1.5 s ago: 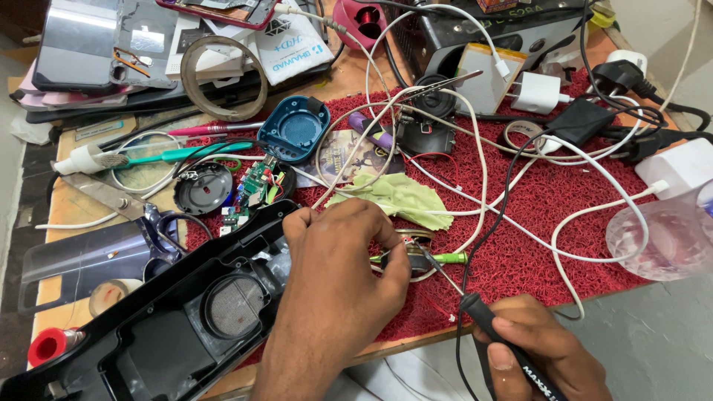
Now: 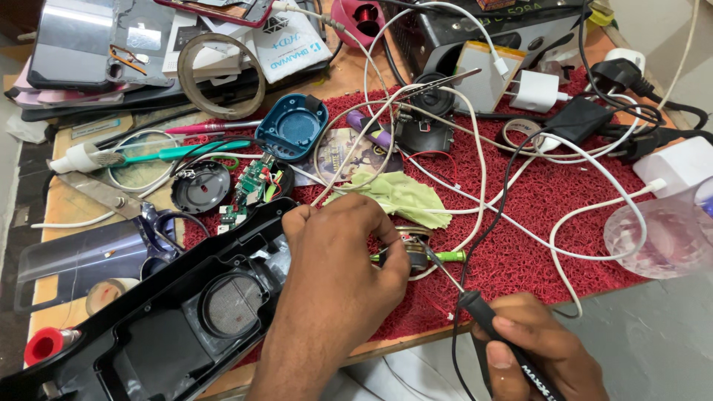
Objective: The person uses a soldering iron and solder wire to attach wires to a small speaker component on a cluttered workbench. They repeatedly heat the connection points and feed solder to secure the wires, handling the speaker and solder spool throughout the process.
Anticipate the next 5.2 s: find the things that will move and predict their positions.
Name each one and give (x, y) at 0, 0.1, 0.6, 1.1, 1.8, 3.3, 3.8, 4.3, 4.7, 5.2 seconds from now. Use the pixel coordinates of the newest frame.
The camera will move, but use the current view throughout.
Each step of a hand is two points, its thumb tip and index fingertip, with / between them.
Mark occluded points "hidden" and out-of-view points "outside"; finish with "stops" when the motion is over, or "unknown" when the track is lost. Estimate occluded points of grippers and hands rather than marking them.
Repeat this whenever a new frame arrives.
black-handled soldering iron: (483, 315) (480, 315) (476, 310) (489, 320) (483, 317) (483, 318) (479, 315) (466, 323) (460, 324) (460, 323)
left hand: (398, 252)/(386, 250) (399, 251)/(387, 250) (404, 247)/(396, 238) (400, 247)/(395, 241) (399, 251)/(391, 245) (400, 251)/(394, 235) (398, 249)/(394, 235) (405, 268)/(395, 221) (404, 276)/(399, 212) (401, 273)/(397, 214)
right hand: (490, 340)/(504, 319) (487, 338)/(500, 317) (484, 334)/(493, 315) (503, 347)/(513, 326) (492, 340)/(505, 319) (491, 339)/(503, 320) (488, 336)/(499, 319) (463, 340)/(475, 330) (453, 335)/(467, 330) (455, 336)/(465, 315)

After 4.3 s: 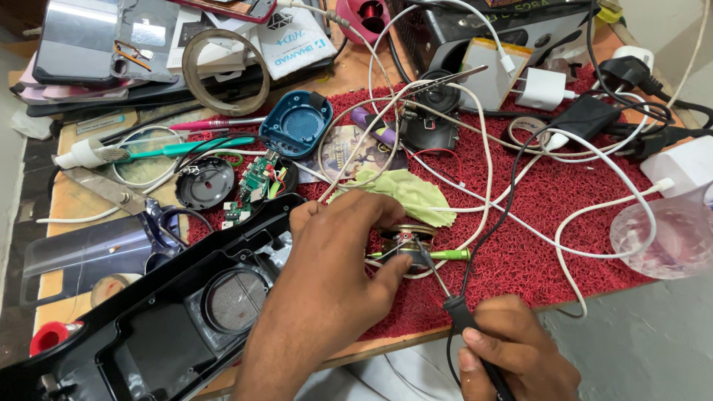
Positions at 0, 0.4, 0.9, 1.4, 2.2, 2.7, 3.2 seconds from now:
black-handled soldering iron: (466, 323) (460, 324) (459, 323) (459, 325) (460, 318) (447, 319) hidden
left hand: (405, 268)/(396, 220) (404, 276)/(400, 211) (401, 273)/(397, 214) (397, 279)/(393, 216) (346, 349)/(318, 247) outside (30, 400)/outside
right hand: (462, 341)/(474, 330) (453, 335)/(467, 330) (454, 336)/(465, 315) (456, 340)/(462, 317) (459, 332)/(463, 312) (424, 327)/(425, 307) unknown

